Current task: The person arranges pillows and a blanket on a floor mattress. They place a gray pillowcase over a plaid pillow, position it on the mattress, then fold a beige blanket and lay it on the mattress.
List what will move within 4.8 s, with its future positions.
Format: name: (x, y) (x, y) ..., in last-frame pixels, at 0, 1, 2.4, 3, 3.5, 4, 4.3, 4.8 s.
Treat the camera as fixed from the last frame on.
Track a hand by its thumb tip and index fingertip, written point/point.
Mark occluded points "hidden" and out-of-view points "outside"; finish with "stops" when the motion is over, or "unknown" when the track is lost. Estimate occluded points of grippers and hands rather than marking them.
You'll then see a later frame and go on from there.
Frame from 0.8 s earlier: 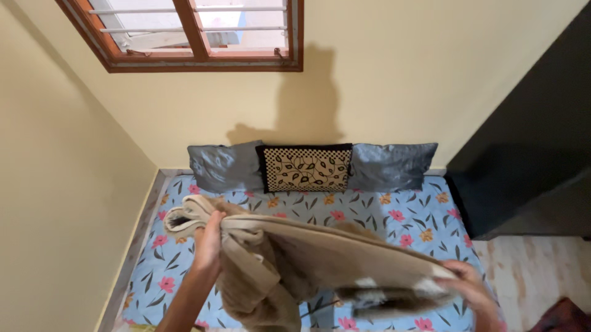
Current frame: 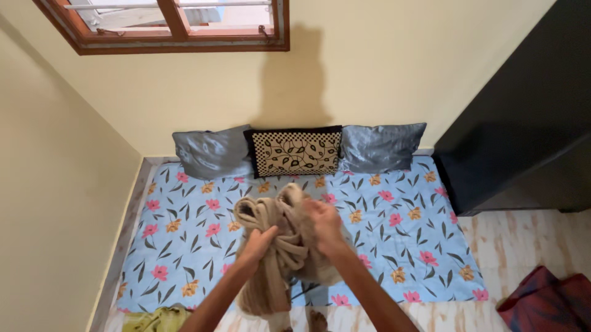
beige blanket: (282, 247) (279, 239) (278, 213) (276, 225) (275, 236) (271, 248) (271, 245) (286, 242)
left hand: (275, 227)/(276, 231) (274, 205)/(278, 205) (246, 165)/(256, 169) (231, 173)/(244, 175) (245, 190)/(254, 193) (244, 204)/(255, 204) (241, 199)/(251, 200) (239, 188)/(252, 190)
right hand: (308, 205)/(304, 201) (301, 224)/(306, 211) (308, 225)/(328, 210) (360, 211)/(361, 201) (359, 289)/(349, 267) (359, 328)/(360, 310) (357, 327)/(357, 321) (399, 265)/(399, 256)

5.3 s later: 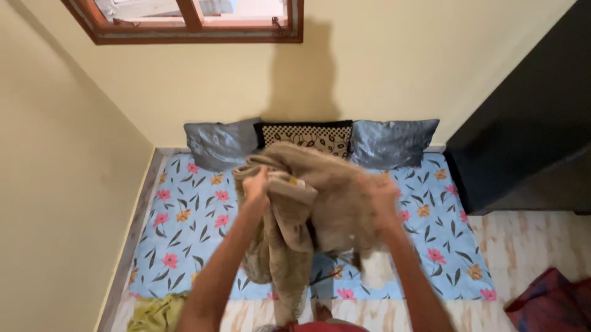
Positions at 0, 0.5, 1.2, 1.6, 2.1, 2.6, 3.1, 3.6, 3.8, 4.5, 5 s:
beige blanket: (305, 210) (283, 234) (282, 234) (281, 236) (281, 237) (283, 237) (287, 242) (285, 236) (286, 238) (293, 247) (296, 249)
left hand: (265, 166)/(266, 173) (287, 207)/(294, 212) (300, 236)/(300, 229) (324, 252)/(316, 239) (331, 249)/(320, 250) (311, 241)/(307, 256) (314, 251)/(311, 250) (315, 236)/(318, 246) (319, 241)/(320, 250) (324, 301)/(311, 300) (337, 307)/(331, 314)
right hand: (363, 183)/(362, 184) (304, 229)/(302, 219) (324, 216)/(329, 215) (325, 219)/(328, 220) (342, 214)/(333, 221) (328, 226)/(337, 219) (334, 227)/(339, 223) (316, 253)/(323, 241) (315, 260)/(322, 246) (314, 320)/(326, 301) (338, 311)/(337, 305)

